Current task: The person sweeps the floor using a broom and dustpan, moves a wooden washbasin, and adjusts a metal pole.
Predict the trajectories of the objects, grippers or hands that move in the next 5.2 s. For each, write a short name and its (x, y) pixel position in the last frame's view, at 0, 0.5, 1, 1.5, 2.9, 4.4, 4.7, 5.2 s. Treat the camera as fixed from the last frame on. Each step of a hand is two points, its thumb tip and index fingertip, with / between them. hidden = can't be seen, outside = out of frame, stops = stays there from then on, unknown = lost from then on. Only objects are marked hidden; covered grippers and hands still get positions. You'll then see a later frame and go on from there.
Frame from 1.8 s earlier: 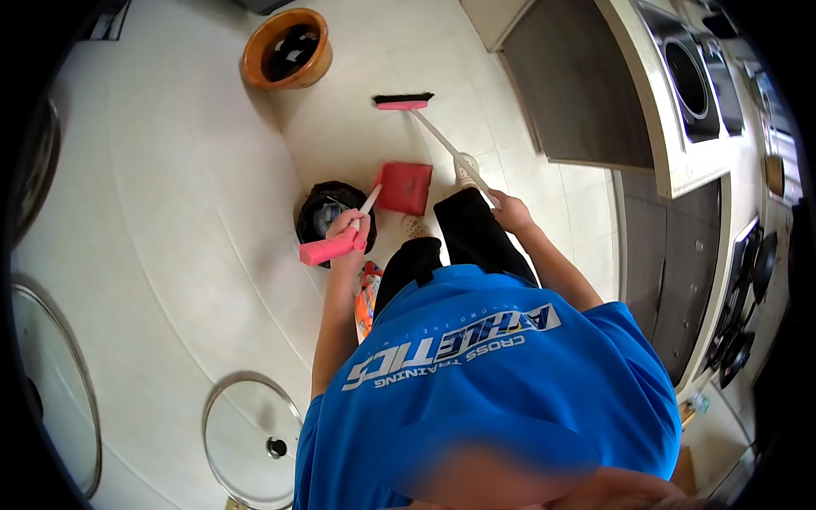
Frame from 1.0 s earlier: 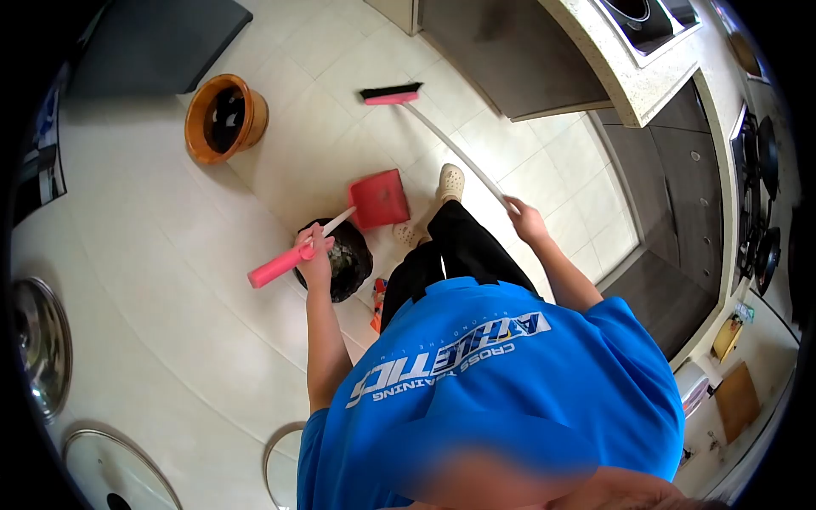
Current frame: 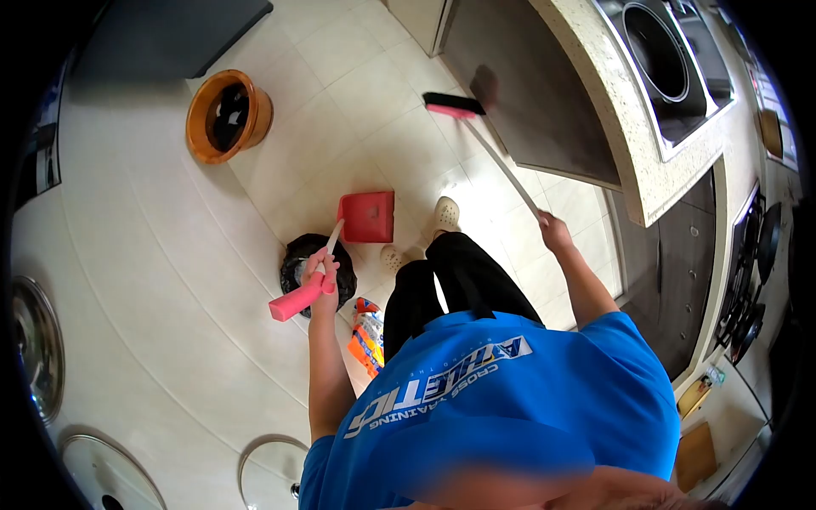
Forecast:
pink broom with black bristles: (495, 157) (461, 124) (425, 152) (403, 133) (454, 211) (446, 205) (383, 175) (392, 227)
red long-handled dustpan: (339, 226) (329, 229) (311, 249) (299, 266) (311, 252) (277, 255) (227, 258) (201, 257)
left hand: (328, 255)/(328, 250) (328, 256)/(327, 250) (320, 266)/(321, 262) (316, 290)/(313, 280) (315, 270)/(316, 263) (229, 311)/(235, 307) (182, 326)/(194, 320) (166, 332)/(178, 327)
right hand: (543, 223)/(541, 210) (512, 188)/(513, 178) (414, 170)/(417, 172) (395, 161)/(394, 165) (518, 286)/(514, 268) (524, 263)/(516, 246) (442, 226)/(440, 209) (458, 271)/(457, 257)

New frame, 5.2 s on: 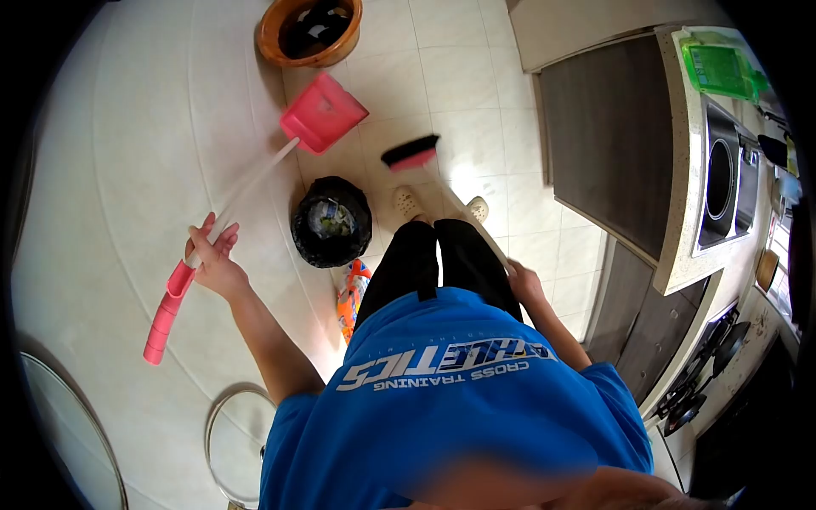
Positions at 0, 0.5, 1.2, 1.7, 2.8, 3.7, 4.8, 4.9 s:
pink broom with black bristles: (462, 209) (451, 170) (465, 142) (477, 72) (540, 94) (458, 76) (421, 28) (419, 35)
red long-handled dustpan: (287, 149) (306, 173) (320, 145) (335, 121) (382, 87) (301, 151) (276, 158) (278, 150)
left hand: (191, 228)/(207, 227) (230, 215)/(242, 214) (290, 157)/(294, 159) (287, 124)/(292, 128) (343, 85)/(342, 94) (276, 167)/(278, 171) (259, 187)/(267, 189) (257, 179)/(264, 180)
right hand: (510, 273)/(510, 260) (494, 242)/(495, 224) (516, 225)/(517, 209) (509, 138)/(511, 125) (568, 156)/(566, 149) (501, 131)/(505, 114) (480, 43)/(485, 49) (486, 44)/(490, 50)

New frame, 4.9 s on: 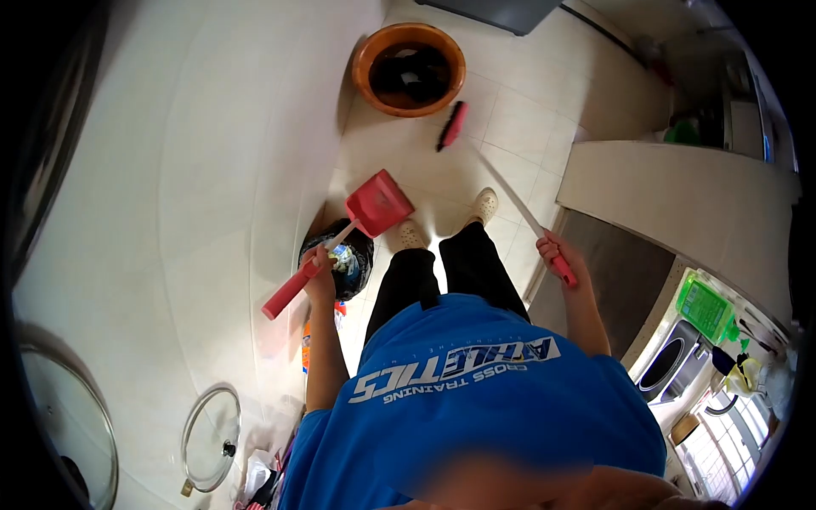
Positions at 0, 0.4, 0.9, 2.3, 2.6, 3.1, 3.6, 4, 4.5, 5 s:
pink broom with black bristles: (505, 187) (560, 169) (552, 147) (500, 40) (488, 4) outside outside outside (547, 23) (513, 4)
red long-handled dustpan: (348, 229) (393, 185) (411, 172) (361, 123) (358, 120) (369, 123) (373, 119) (378, 116) (388, 125) (396, 133)
left hand: (321, 248)/(324, 247) (349, 201)/(351, 203) (355, 174)/(356, 177) (330, 154)/(334, 158) (326, 150)/(331, 156) (327, 159)/(334, 163) (337, 153)/(343, 156) (340, 147)/(346, 152) (338, 162)/(344, 165) (340, 166)/(344, 170)
right hand: (548, 228)/(548, 237) (597, 209)/(597, 217) (579, 174)/(578, 182) (542, 75)/(535, 69) (525, 27)/(521, 23) outside outside outside (613, 39)/(603, 32) (562, 25)/(558, 23)

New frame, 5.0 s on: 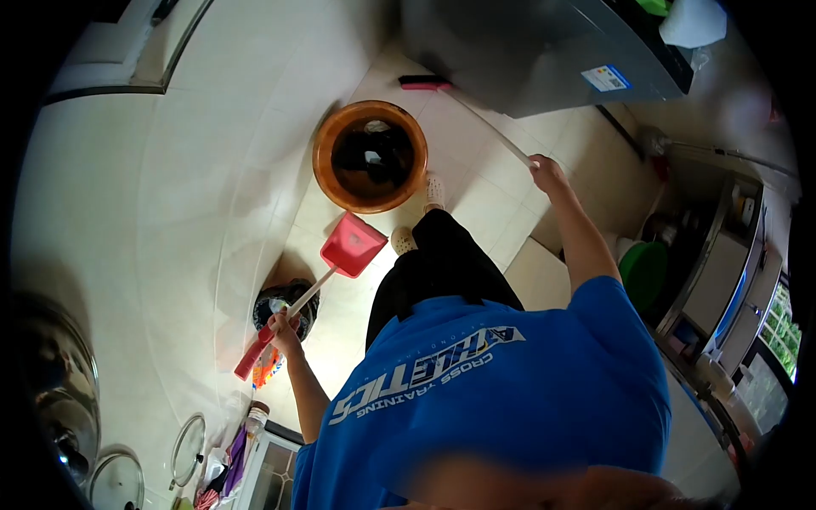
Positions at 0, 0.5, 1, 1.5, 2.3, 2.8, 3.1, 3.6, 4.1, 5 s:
pink broom with black bristles: (488, 126) (540, 211) (475, 219) (518, 280) (520, 277) (499, 241) (448, 231) (467, 211) (460, 208) (449, 197)
left hand: (277, 311)/(282, 309) (280, 312)/(285, 310) (279, 310)/(284, 307) (288, 311)/(291, 309) (292, 314)/(295, 310) (281, 306)/(285, 306) (277, 304)/(281, 306) (278, 315)/(283, 317) (326, 306)/(329, 310) (352, 199)/(348, 202)
right hand: (534, 167)/(533, 159) (585, 264)/(583, 255) (498, 246)/(497, 256) (545, 325)/(540, 314) (549, 323)/(548, 311) (532, 285)/(529, 278) (489, 264)/(482, 261) (500, 243)/(497, 246) (488, 238)/(485, 245) (457, 233)/(459, 239)

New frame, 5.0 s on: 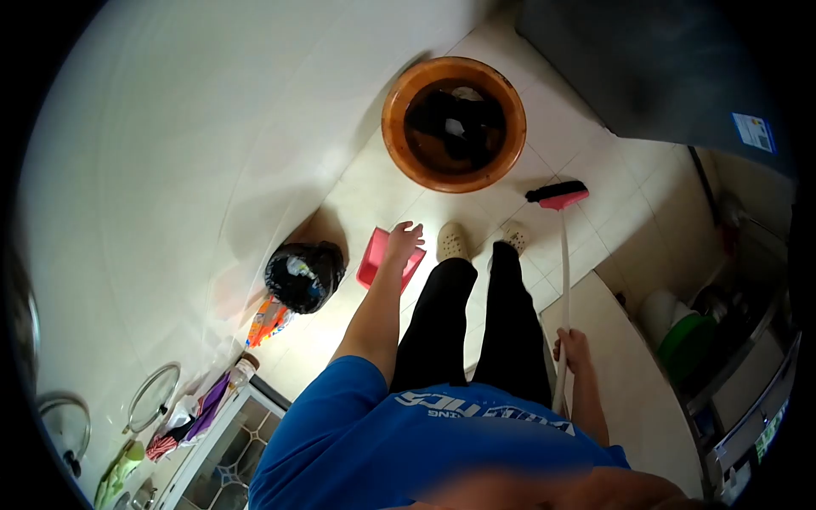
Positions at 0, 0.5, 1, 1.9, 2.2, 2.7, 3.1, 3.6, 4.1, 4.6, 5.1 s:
pink broom with black bristles: (565, 270) (562, 251) (562, 252) (483, 160) (497, 172) (468, 166) (553, 224) (574, 229) (536, 123) (559, 155) (566, 189)
round wooden washbasin: (454, 124) (454, 127) (438, 153) (400, 199) (400, 199) (399, 200) (399, 198) (412, 181) (435, 137) (454, 116) (462, 101)
left hand: (421, 225)/(413, 223) (435, 174)/(430, 179) (408, 201)/(402, 202) (363, 237)/(355, 237) (364, 237)/(358, 239) (363, 237)/(360, 239) (363, 235)/(359, 235) (382, 223)/(379, 223) (396, 180)/(394, 179) (411, 155)/(411, 155) (413, 141)/(412, 144)
right hand: (559, 329)/(559, 338) (559, 306)/(558, 313) (563, 306)/(561, 311) (521, 230)/(523, 237) (524, 220)/(526, 228) (511, 206)/(515, 209) (589, 270)/(595, 275) (601, 295)/(605, 302) (562, 167)/(565, 177) (576, 211)/(575, 220) (571, 254)/(567, 262)

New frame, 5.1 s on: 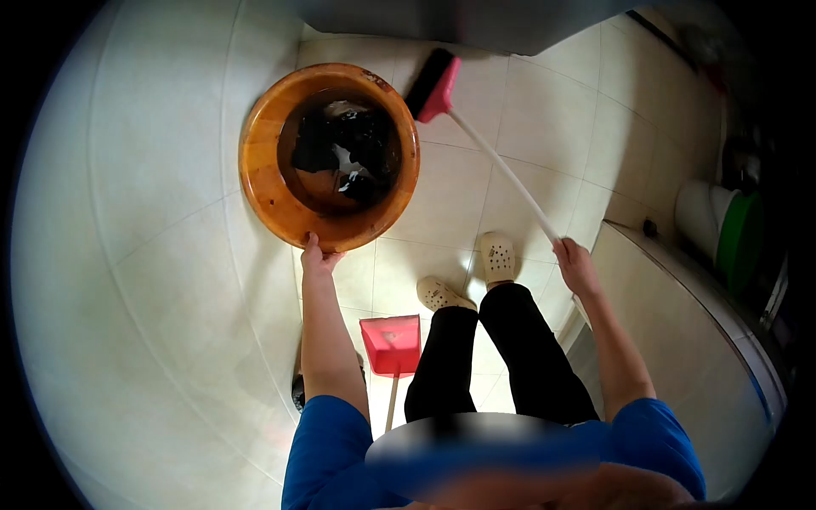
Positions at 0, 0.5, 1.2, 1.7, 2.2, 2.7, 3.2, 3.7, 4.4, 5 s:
pink broom with black bristles: (501, 166) (551, 216) (545, 267) (559, 352) (491, 467) (364, 439) (500, 440) (528, 399) (433, 478) (495, 431)
red long-handled dustpan: (395, 381) (395, 381) (395, 381) (395, 381) (393, 401) (388, 414) (385, 413) (386, 410) (409, 432) (431, 442)
left hand: (313, 231)/(320, 231) (382, 336)/(382, 335) (403, 446)/(398, 436) (415, 470)/(420, 462) (379, 506)/(363, 499) outside outside outside outside outside
right hand: (556, 242)/(560, 253) (585, 286)/(585, 295) (593, 308)/(601, 304) (603, 405)/(609, 398) (555, 492)/(562, 492) (427, 457)/(419, 442) (575, 472)/(569, 451) (595, 422)/(583, 409) (495, 495)/(483, 474) (583, 457)/(578, 432)

